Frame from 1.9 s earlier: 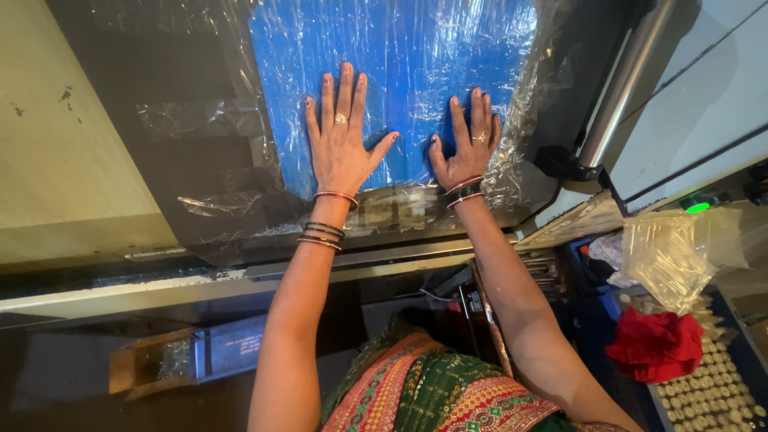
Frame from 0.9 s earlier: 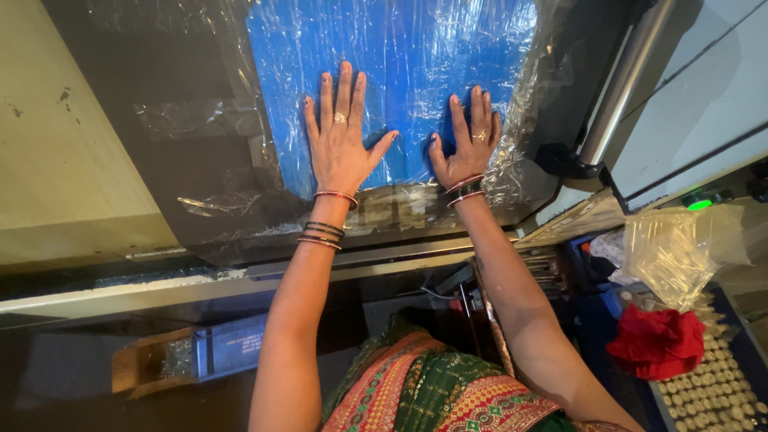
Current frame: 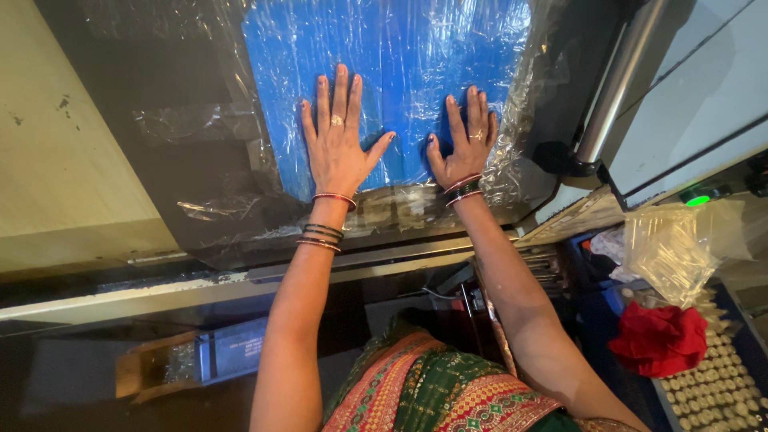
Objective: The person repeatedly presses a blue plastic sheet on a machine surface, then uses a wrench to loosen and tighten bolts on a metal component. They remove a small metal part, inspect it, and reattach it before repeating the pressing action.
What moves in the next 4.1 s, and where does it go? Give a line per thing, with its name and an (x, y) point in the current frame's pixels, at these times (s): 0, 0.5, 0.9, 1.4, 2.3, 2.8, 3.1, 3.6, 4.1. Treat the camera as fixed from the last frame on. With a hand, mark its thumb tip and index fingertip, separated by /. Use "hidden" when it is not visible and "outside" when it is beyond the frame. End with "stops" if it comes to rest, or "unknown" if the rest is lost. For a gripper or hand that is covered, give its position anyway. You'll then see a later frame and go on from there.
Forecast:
sliding machine door with blue window: (389, 92) (389, 92) (389, 92) (389, 92) (389, 92) (389, 92) (389, 92) (389, 92) (382, 129)
right hand: (435, 138)/(452, 97) (435, 137)/(452, 97) (436, 137)/(452, 96) (432, 136)/(451, 98) (437, 138)/(454, 99) (499, 146)/(515, 103) (586, 117)/(594, 86) (574, 126)/(565, 103) (575, 127)/(566, 110)

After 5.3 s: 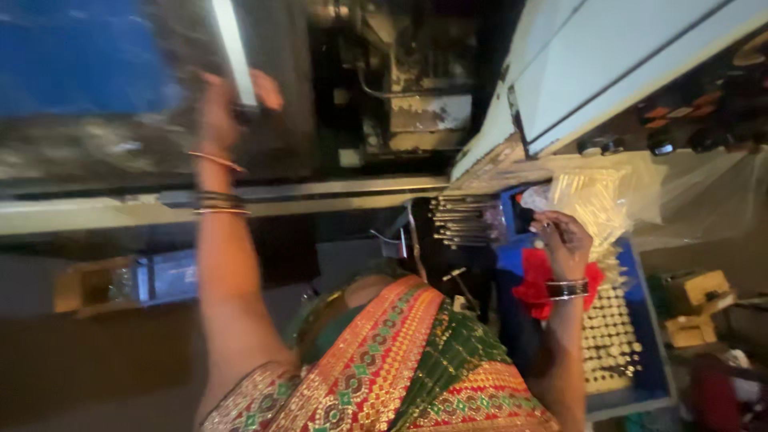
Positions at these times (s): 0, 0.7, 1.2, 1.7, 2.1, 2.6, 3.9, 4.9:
sliding machine door with blue window: (54, 36) outside outside stops
machined steel rod: hidden outside outside (226, 16) (235, 15) (222, 31) (485, 234) (451, 265)
steel rod blank: hidden hidden hidden hidden hidden hidden (466, 250) (227, 26)
left hand: (200, 79)/(263, 92) outside (213, 47)/(207, 36) outside/(246, 12) (215, 8)/outside (218, 21)/(208, 11) (473, 262)/(479, 251) (248, 14)/(243, 15)
right hand: (545, 224)/(544, 214) (598, 185)/(585, 185) (613, 207)/(597, 202) (625, 209)/(612, 207) (631, 216)/(622, 211) (566, 214)/(551, 207) (494, 240)/(521, 217) (621, 197)/(598, 183)

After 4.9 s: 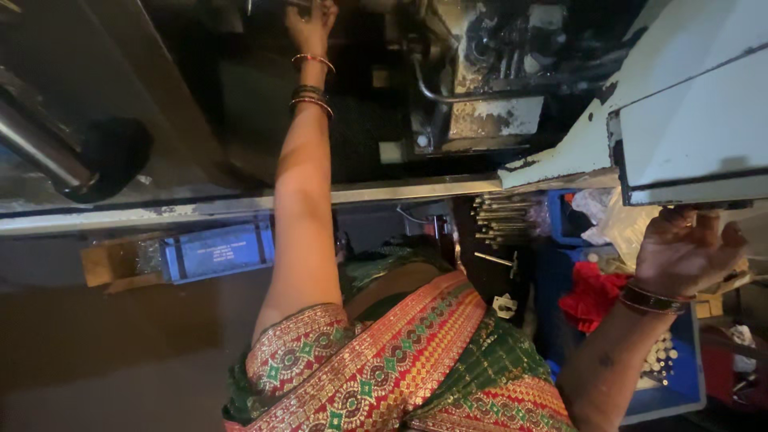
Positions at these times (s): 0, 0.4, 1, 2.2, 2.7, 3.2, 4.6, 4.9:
sliding machine door with blue window: (18, 156) (18, 156) (18, 156) (18, 156) (279, 137) (216, 87) (390, 48) (390, 48)
machined steel rod: (493, 259) (493, 259) (493, 259) (493, 259) (493, 259) (493, 259) (483, 250) (468, 253)
steel rod blank: (298, 4) outside outside outside (408, 17) hidden hidden hidden
left hand: outside outside outside outside (282, 102)/(243, 56) (202, 83)/(138, 78) (517, 254)/(509, 245) (479, 251)/(478, 248)
right hand: (735, 227)/(708, 209) (736, 234)/(708, 218) (698, 220)/(684, 220) (736, 229)/(718, 213) (728, 229)/(740, 228) (526, 239)/(525, 237) (538, 263)/(541, 253) (535, 270)/(538, 262)

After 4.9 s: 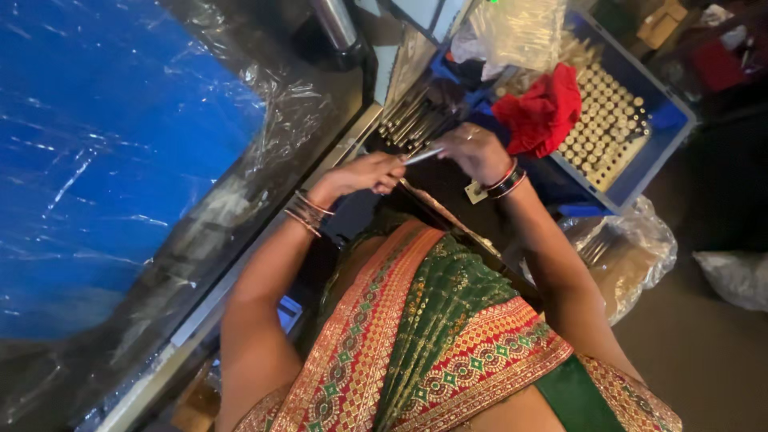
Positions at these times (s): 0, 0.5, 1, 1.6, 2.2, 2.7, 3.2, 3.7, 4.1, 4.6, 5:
machined steel rod: (422, 155) (416, 159) (410, 164) (412, 175) (421, 178) (418, 168) (426, 175) (445, 142) (458, 157) (442, 180) (448, 160)
left hand: (397, 175)/(397, 171) (413, 163)/(415, 150) (396, 171)/(399, 161) (406, 172)/(405, 167) (414, 168)/(403, 177) (421, 162)/(421, 169) (427, 172)/(432, 160) (443, 150)/(445, 144) (444, 147)/(447, 131) (451, 145)/(452, 130) (447, 148)/(444, 133)
right hand: (445, 153)/(439, 146) (430, 159)/(425, 149) (428, 155)/(435, 136) (433, 164)/(437, 155) (449, 156)/(440, 157) (463, 144)/(448, 141) (458, 151)/(458, 135) (459, 128)/(456, 124) (473, 167)/(476, 157) (462, 174)/(457, 166) (459, 149)/(460, 150)

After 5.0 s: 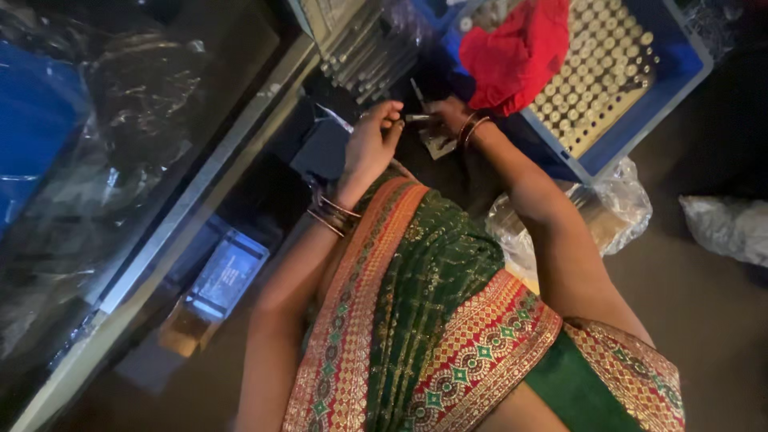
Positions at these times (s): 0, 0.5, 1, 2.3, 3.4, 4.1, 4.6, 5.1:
machined steel rod: (422, 118) (392, 71) (388, 103) (438, 131) (386, 73) (438, 71) (454, 116) (464, 103)
flat metal snap gauge: hidden (380, 117) (364, 108) (343, 99) (372, 99) (378, 111) (360, 129) (373, 148)
left hand: (398, 127)/(395, 108) (358, 100)/(369, 102) (342, 95)/(357, 101) (327, 97)/(335, 108) (359, 106)/(376, 108) (362, 103)/(373, 102) (340, 101)/(373, 107) (362, 110)/(363, 128)
right hand: (422, 118)/(424, 117) (392, 90)/(381, 74) (398, 110)/(387, 91) (437, 138)/(445, 134) (370, 135)/(377, 68) (408, 107)/(411, 83) (443, 140)/(457, 122) (447, 122)/(467, 117)

